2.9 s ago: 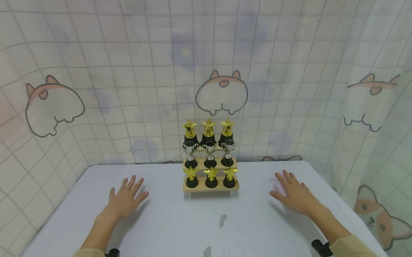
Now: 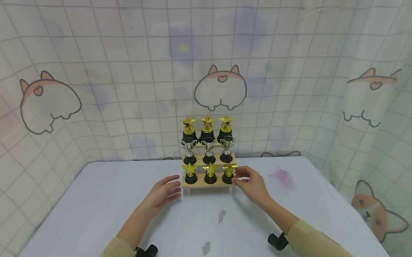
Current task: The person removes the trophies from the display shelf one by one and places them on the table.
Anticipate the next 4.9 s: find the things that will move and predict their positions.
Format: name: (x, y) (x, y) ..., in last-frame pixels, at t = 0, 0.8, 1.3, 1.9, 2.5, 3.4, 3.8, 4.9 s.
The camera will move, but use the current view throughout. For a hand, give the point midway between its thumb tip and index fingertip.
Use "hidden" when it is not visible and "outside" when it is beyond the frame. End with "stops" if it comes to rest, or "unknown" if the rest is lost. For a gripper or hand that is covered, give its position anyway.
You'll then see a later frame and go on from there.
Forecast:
small gold star trophy: (229, 173) (228, 174) (229, 174) (229, 175) (230, 176) (226, 191) (222, 195) (203, 206)
right hand: (232, 173) (228, 173) (228, 173) (227, 176) (228, 177) (224, 189) (221, 193) (202, 204)

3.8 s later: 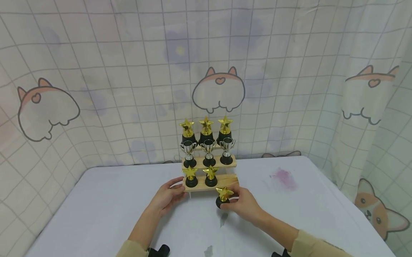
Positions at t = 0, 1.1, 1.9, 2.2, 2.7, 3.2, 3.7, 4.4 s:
small gold star trophy: (223, 197) (204, 209) (199, 209) (196, 208) (193, 206) stops
right hand: (222, 195) (203, 207) (199, 207) (198, 206) (194, 204) (194, 202) (202, 202) (216, 177)

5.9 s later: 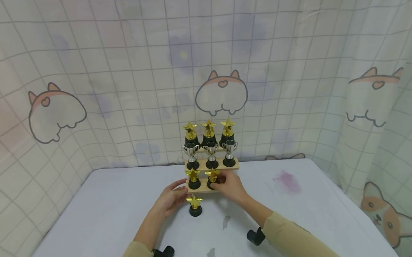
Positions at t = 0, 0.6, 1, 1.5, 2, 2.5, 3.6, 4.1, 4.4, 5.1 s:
small gold star trophy: (212, 178) (212, 179) (215, 179) (216, 183) (215, 191) (215, 198) (213, 204) stops
right hand: (213, 180) (212, 180) (214, 179) (215, 184) (213, 192) (213, 200) (212, 205) (212, 201) (213, 202) (218, 189)

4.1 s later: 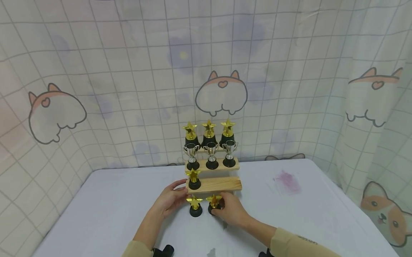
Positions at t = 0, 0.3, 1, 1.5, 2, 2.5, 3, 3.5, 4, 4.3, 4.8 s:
small gold star trophy: (194, 178) (194, 178) (194, 178) (194, 178) (194, 178) (194, 179) (194, 179) (194, 179) (196, 180) (198, 181) (201, 183)
right hand: (212, 201) (213, 202) (218, 190) (209, 182) (200, 179) unknown

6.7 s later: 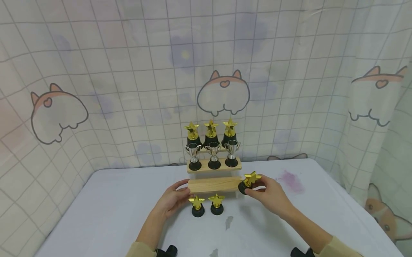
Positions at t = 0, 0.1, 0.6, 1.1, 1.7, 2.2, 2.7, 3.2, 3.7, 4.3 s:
small gold star trophy: (248, 183) (251, 184) (254, 191) (243, 198) (236, 201) stops
right hand: (244, 184) (246, 185) (250, 192) (241, 199) (234, 201) (234, 202) (241, 203) (254, 187) (251, 164) (240, 155)

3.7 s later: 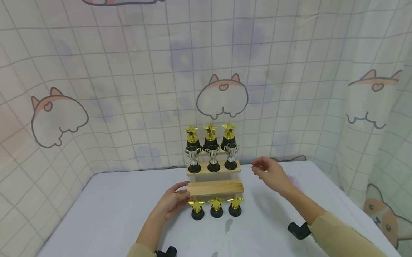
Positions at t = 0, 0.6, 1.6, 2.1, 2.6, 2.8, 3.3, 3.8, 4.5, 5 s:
small silver cup trophy: (231, 156) (231, 156) (231, 157) (231, 156) (236, 158) (237, 160) (241, 165) (242, 171) (235, 177) (235, 181)
right hand: (250, 166) (240, 158) (230, 158) (229, 159) (234, 161) (235, 163) (239, 168) (240, 174) (233, 179) (232, 184)

